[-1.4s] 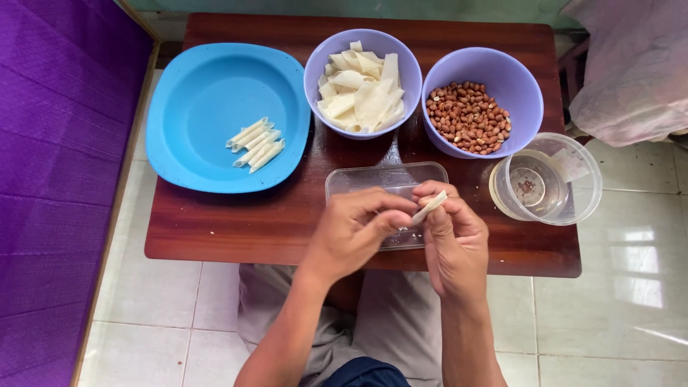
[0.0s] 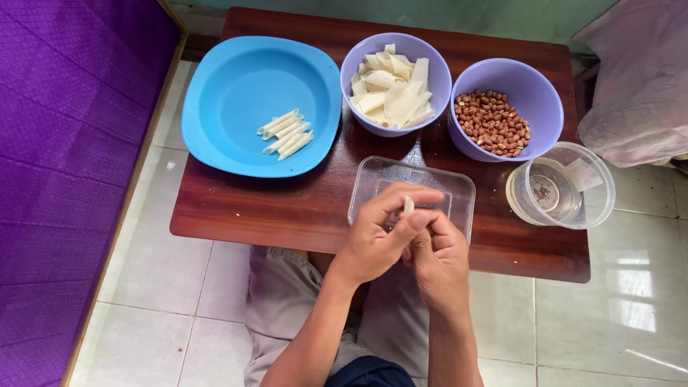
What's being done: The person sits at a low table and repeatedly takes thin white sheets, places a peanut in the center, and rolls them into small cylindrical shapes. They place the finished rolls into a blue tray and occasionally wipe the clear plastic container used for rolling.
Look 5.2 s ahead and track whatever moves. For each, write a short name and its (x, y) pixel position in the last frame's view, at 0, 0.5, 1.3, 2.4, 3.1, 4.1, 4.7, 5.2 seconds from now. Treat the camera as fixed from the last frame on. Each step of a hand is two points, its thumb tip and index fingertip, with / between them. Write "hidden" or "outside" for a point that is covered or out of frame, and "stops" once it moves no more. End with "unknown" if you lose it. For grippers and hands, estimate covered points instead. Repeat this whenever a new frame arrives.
small white rolled wrapper: (409, 209) (403, 204) (393, 197) (253, 119) hidden hidden (298, 112) (298, 112)
left hand: (430, 217)/(441, 199) (396, 185)/(423, 162) (372, 201)/(385, 231) (236, 109)/(245, 104) (250, 129)/(253, 127) (265, 122)/(269, 118) (395, 191)/(392, 159) (396, 195)/(388, 159)
right hand: (414, 219)/(401, 228) (398, 219)/(388, 215) (387, 207)/(378, 206) (272, 105)/(290, 116) (270, 117)/(278, 125) (300, 120)/(292, 115) (438, 205)/(452, 168) (430, 252)/(464, 198)

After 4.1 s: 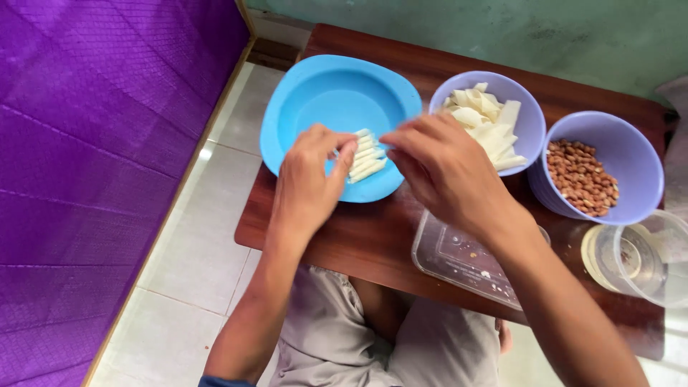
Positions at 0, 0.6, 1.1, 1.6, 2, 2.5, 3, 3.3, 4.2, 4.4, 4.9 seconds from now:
clear rectangular plastic container: (475, 255) (482, 245) (491, 247) (499, 250) (495, 250) (500, 267) stops
thin white wrapper sheet: hidden hidden hidden hidden hidden hidden hidden hidden (550, 180) (559, 182) (561, 188)
left hand: (353, 147)/(355, 142) (472, 235)/(472, 200) (469, 238)/(465, 199) (471, 239)/(466, 199) (469, 243)/(464, 202) (504, 197)/(519, 174) (503, 182)/(513, 162) (475, 161)/(476, 143) (548, 165)/(556, 157) (547, 179)/(554, 169) (544, 176)/(549, 170)
right hand: (393, 152)/(385, 145) (521, 261)/(543, 224) (499, 306)/(547, 256) (507, 318)/(550, 261) (496, 303)/(522, 257) (537, 262)/(554, 228) (591, 207)/(592, 180) (569, 166)/(562, 147) (558, 181)/(584, 153) (564, 186)/(590, 157) (585, 182)/(582, 175)

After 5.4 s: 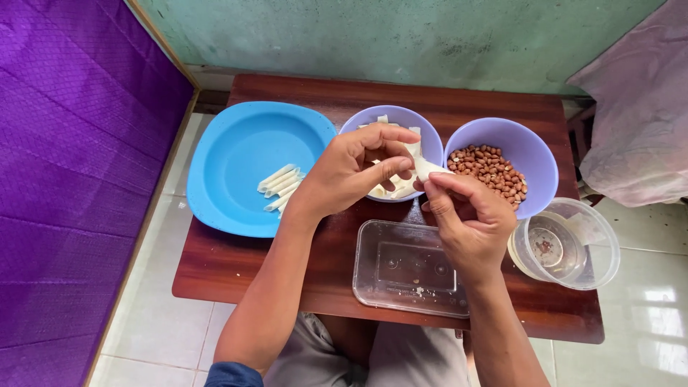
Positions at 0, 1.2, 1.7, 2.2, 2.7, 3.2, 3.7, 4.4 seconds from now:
thin white wrapper sheet: (426, 168) (424, 186) (423, 189) (423, 190) (421, 191) (419, 191) (421, 191) (426, 191)
left hand: (407, 165)/(414, 138) (419, 184)/(421, 176) (416, 181)/(419, 177) (417, 187)/(415, 182) stops
right hand: (426, 185)/(430, 179) (430, 184)/(447, 159) (434, 176)/(433, 175) (431, 177)/(431, 176) (431, 178)/(429, 177) (430, 180)/(425, 180) (435, 179)/(429, 178) (447, 175)/(443, 173)

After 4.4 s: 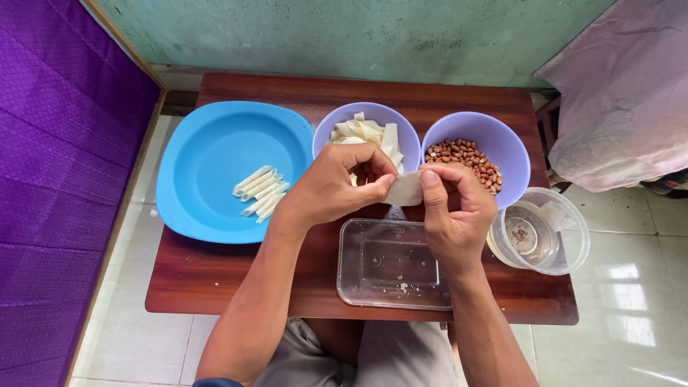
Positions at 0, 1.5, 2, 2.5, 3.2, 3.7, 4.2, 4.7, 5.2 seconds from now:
thin white wrapper sheet: (404, 189) (402, 188) (404, 190) (400, 191) (395, 198) (440, 203) (421, 254) (410, 255) (430, 245)
left hand: (392, 185)/(391, 184) (390, 187)/(385, 187) (388, 185)/(399, 177) (393, 187)/(390, 188) (399, 179)/(400, 185) (411, 212)/(413, 208) (399, 242)/(409, 230) (409, 260)/(418, 233) (421, 245)/(437, 223)
right hand: (424, 173)/(420, 171) (422, 175)/(416, 175) (422, 176)/(417, 173) (414, 179)/(409, 177) (414, 178)/(409, 177) (463, 172)/(456, 173) (450, 251)/(435, 252) (422, 269)/(425, 258) (436, 247)/(437, 246)

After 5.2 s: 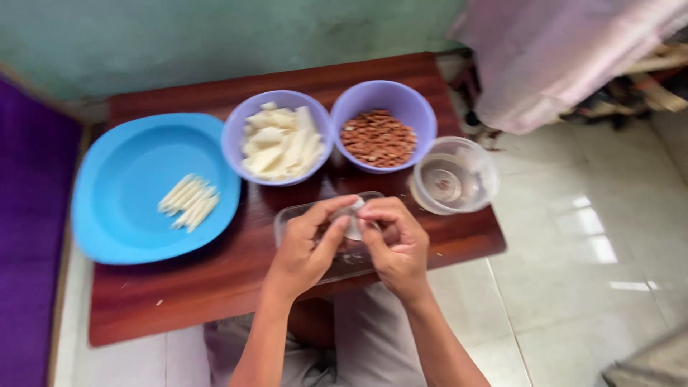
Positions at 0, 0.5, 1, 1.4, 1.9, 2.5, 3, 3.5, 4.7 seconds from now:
thin white wrapper sheet: (353, 219) (464, 232) (471, 226) (385, 214) (258, 231) (287, 229) (319, 251) (325, 239) (337, 237)
left hand: (346, 221)/(357, 197) (454, 237)/(472, 199) (464, 228)/(479, 193) (371, 208)/(378, 176) (243, 224)/(245, 199) (279, 230)/(272, 200) (296, 237)/(297, 215) (307, 239)/(312, 226) (347, 134)/(350, 123)
right hand: (360, 219)/(360, 219) (482, 230)/(485, 234) (483, 226)/(491, 226) (391, 211)/(395, 203) (282, 227)/(284, 220) (313, 227)/(316, 207) (333, 231)/(325, 202) (332, 239)/(329, 226) (369, 150)/(366, 141)

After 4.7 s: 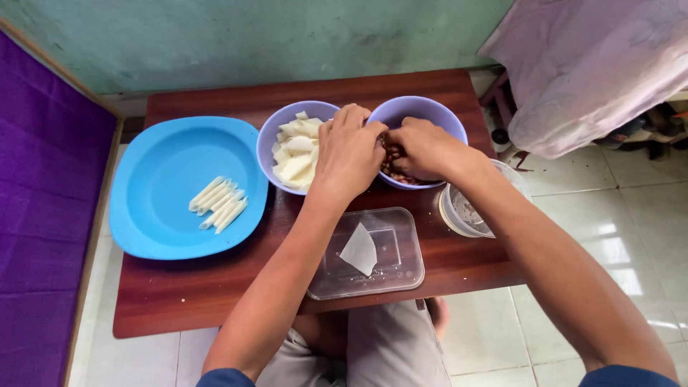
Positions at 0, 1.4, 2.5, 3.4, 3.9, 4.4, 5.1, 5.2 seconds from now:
left hand: (377, 146)/(381, 135) (375, 149)/(380, 137) (357, 271)/(354, 259) (356, 268)/(353, 264) stops
right hand: (396, 163)/(394, 153) (412, 156)/(414, 156) (367, 261)/(365, 256) (370, 268)/(365, 259) (369, 265)/(365, 260) (369, 268)/(365, 261) (368, 261)/(366, 259) (368, 261)/(366, 259)

